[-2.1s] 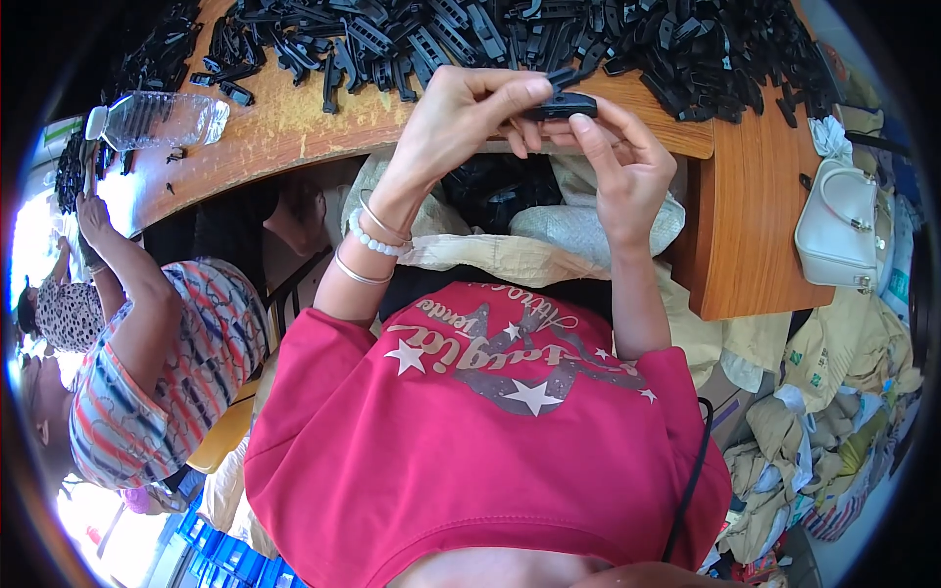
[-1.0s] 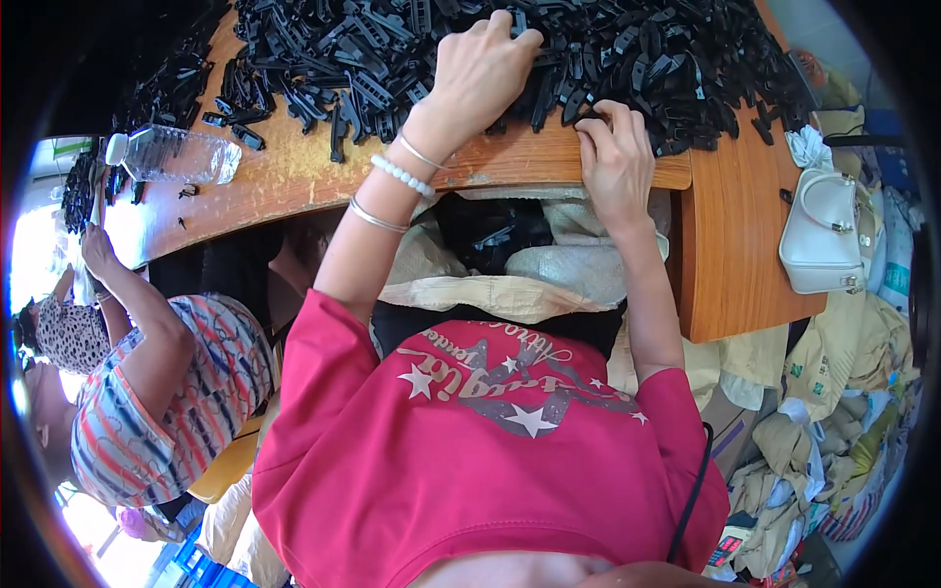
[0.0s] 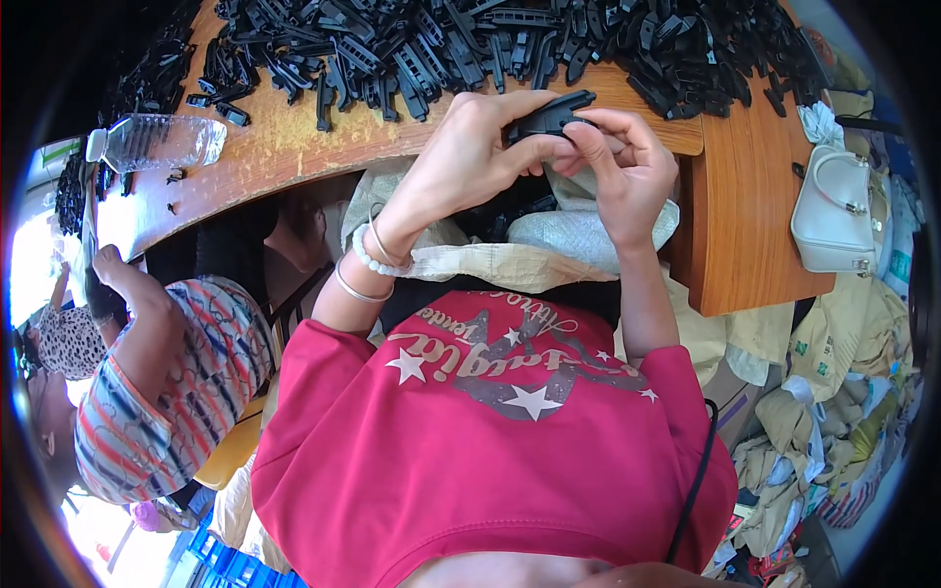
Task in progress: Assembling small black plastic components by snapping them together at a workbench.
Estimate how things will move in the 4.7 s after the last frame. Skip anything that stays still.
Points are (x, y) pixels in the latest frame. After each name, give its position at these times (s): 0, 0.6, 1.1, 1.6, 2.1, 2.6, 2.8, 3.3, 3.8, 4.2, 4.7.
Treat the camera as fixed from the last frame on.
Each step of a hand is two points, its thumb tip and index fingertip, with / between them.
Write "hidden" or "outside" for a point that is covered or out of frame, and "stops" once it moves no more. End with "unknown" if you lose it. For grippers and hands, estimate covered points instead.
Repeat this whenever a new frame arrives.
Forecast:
black slotted plastic clip half: (553, 109) (533, 142) hidden hidden hidden hidden hidden hidden hidden hidden hidden
black curved plastic clip half: (553, 126) (546, 151) hidden hidden hidden hidden hidden hidden hidden hidden hidden
black slotted plastic clip half: hidden hidden hidden (531, 90) (568, 115) hidden hidden hidden hidden hidden hidden
black curved plastic clip half: hidden hidden (610, 99) (584, 122) (564, 136) hidden hidden hidden hidden hidden hidden
black slotted plastic clip half: hidden hidden hidden hidden hidden hidden (545, 69) (506, 80) (538, 101) (553, 118) (541, 154)
black curved plastic clip half: hidden hidden hidden hidden hidden (629, 84) (598, 109) (563, 113) (557, 123) (558, 135) (549, 163)
left hand: (557, 144)/(559, 102) (555, 174)/(538, 145) (521, 16)/(525, 6) (525, 66)/(537, 68) (559, 154)/(563, 107) (566, 179)/(537, 154) (568, 98)/(543, 74) (536, 77)/(515, 67) (532, 102)/(540, 89) (562, 152)/(554, 109) (555, 173)/(545, 139)
right hand: (572, 128)/(577, 110) (582, 137)/(592, 128) (605, 101)/(620, 85) (611, 123)/(601, 99) (585, 140)/(602, 102) (634, 94)/(640, 89) (619, 92)/(618, 81) (587, 122)/(589, 111) (580, 137)/(576, 115) (584, 130)/(596, 83) (614, 125)/(618, 119)

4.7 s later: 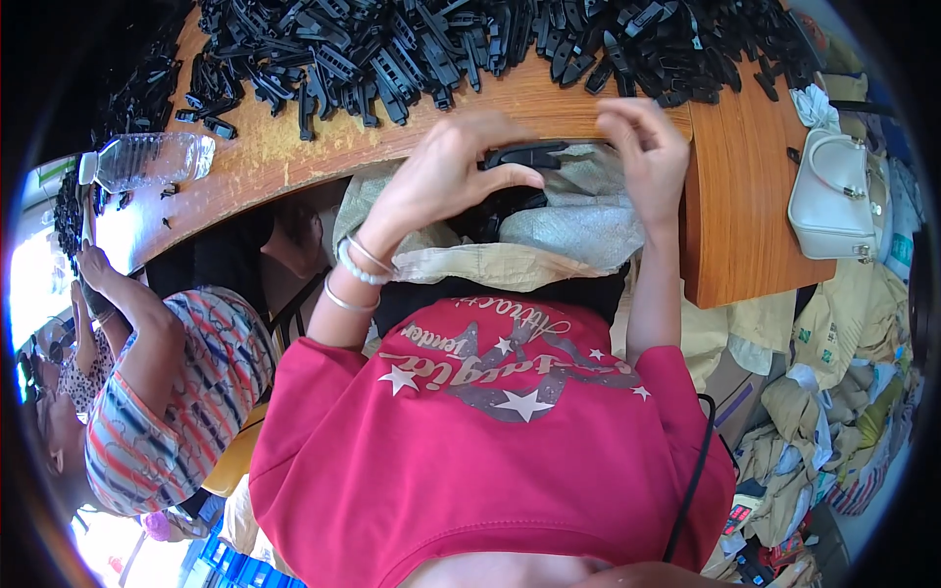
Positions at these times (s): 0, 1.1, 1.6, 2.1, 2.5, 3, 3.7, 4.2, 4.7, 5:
black slotted plastic clip half: hidden (551, 97) (545, 101) (518, 127) hidden hidden hidden hidden hidden hidden
black curved plastic clip half: hidden (562, 110) (548, 116) (527, 138) hidden hidden hidden hidden hidden hidden
black slotted plastic clip half: hidden hidden hidden hidden hidden (449, 79) (525, 99) (517, 126) hidden hidden
black curved plastic clip half: hidden hidden hidden hidden hidden (609, 92) (527, 121) (515, 141) hidden hidden
black curved plastic clip half: hidden hidden hidden hidden hidden (556, 86) (556, 86) (556, 86) (558, 90) (579, 92)
left hand: (538, 171)/(527, 136) (549, 89)/(548, 91) (553, 134)/(546, 87) (551, 158)/(536, 113) (452, 86)/(458, 69) (437, 61)/(452, 41) (515, 110)/(520, 94) (515, 159)/(509, 117) (472, 60)/(468, 43) (465, 54)/(461, 38)
right hand: (598, 118)/(602, 112) (586, 100)/(580, 103) (574, 105)/(585, 83) (547, 122)/(557, 108) (609, 85)/(597, 60) (601, 95)/(608, 68) (546, 130)/(545, 113) (530, 145)/(543, 111) (569, 100)/(579, 87) (591, 104)/(591, 91)

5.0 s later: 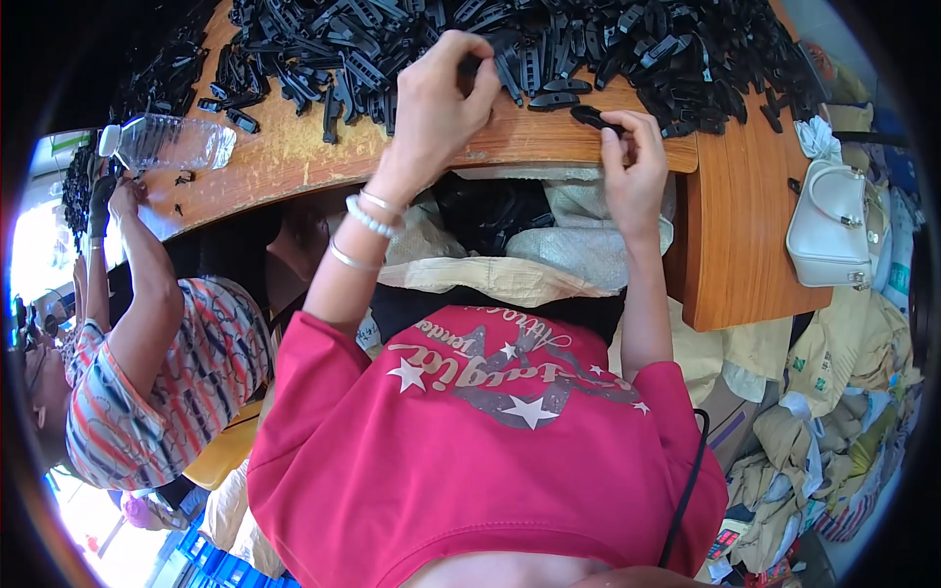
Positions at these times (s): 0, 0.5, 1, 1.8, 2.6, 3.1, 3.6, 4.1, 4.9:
black slotted plastic clip half: (469, 68) (555, 117) (529, 155) hidden hidden hidden hidden hidden hidden
black curved plastic clip half: (594, 118) (560, 135) (540, 164) hidden hidden hidden hidden hidden hidden
black slotted plastic clip half: hidden hidden hidden (419, 102) (539, 138) hidden hidden hidden hidden
black curved plastic clip half: (553, 100) (553, 100) (553, 100) (570, 112) (540, 153) hidden hidden hidden hidden
black slotted plastic clip half: hidden hidden hidden hidden hidden (477, 79) (498, 130) (529, 131) hidden
black curved plastic clip half: (568, 85) (568, 85) (568, 85) (568, 85) (568, 85) (565, 96) (547, 154) (534, 148) hidden
left hand: (489, 73)/(487, 58) (547, 160)/(550, 107) (537, 193)/(526, 147) (442, 82)/(422, 85) (541, 174)/(535, 130) (490, 94)/(466, 79) (505, 117)/(497, 117) (530, 164)/(529, 129) (507, 96)/(476, 89)
right hand: (604, 130)/(605, 117) (574, 140)/(578, 125) (550, 166)/(566, 145) (574, 127)/(578, 111) (551, 162)/(566, 128) (571, 103)/(578, 89) (567, 150)/(563, 132) (552, 155)/(558, 141) (676, 120)/(684, 108)

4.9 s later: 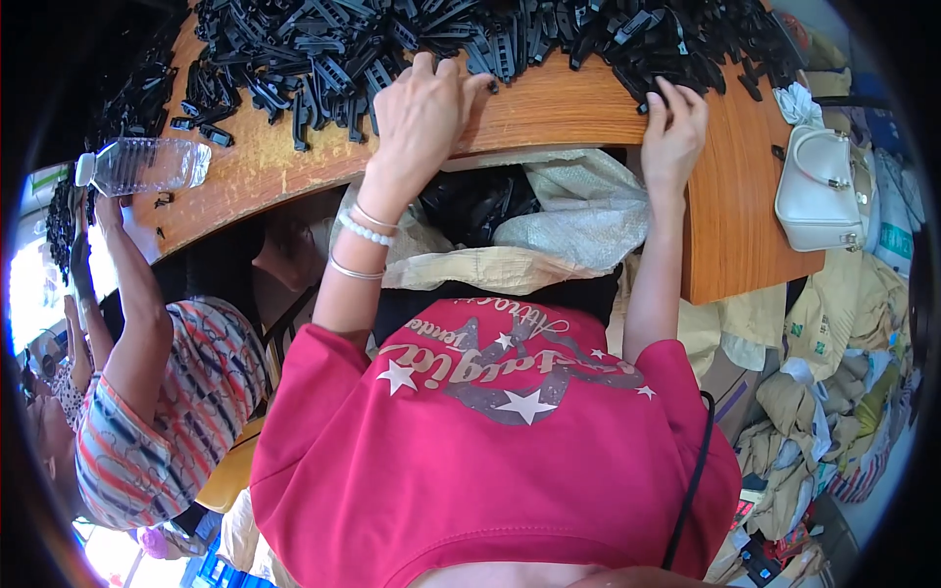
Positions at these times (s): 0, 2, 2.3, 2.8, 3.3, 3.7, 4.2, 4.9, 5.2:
black slotted plastic clip half: hidden (520, 119) (503, 147) hidden hidden hidden hidden hidden hidden
black curved plastic clip half: hidden (518, 133) (517, 155) hidden hidden hidden hidden hidden hidden
black slotted plastic clip half: hidden hidden hidden (476, 93) (505, 103) (524, 113) hidden hidden hidden
black curved plastic clip half: hidden hidden hidden (580, 97) (522, 140) (524, 131) hidden hidden hidden
black slotted plastic clip half: hidden hidden hidden hidden hidden hidden hidden (483, 77) (498, 104)
black curved plastic clip half: hidden hidden hidden (576, 76) (576, 76) (576, 76) (573, 75) (592, 99) (545, 109)
left hand: (481, 84)/(449, 79) (515, 152)/(506, 116) (523, 178)/(513, 151) (459, 98)/(473, 76) (500, 100)/(501, 96) (517, 145)/(523, 110) (479, 77)/(471, 60) (477, 83)/(474, 72) (489, 92)/(506, 93)
right hand: (653, 95)/(661, 83) (527, 148)/(538, 100) (543, 149)/(546, 127) (580, 102)/(591, 82) (543, 139)/(538, 120) (541, 130)/(558, 95) (579, 101)/(576, 83) (595, 104)/(600, 87) (562, 116)/(549, 96)

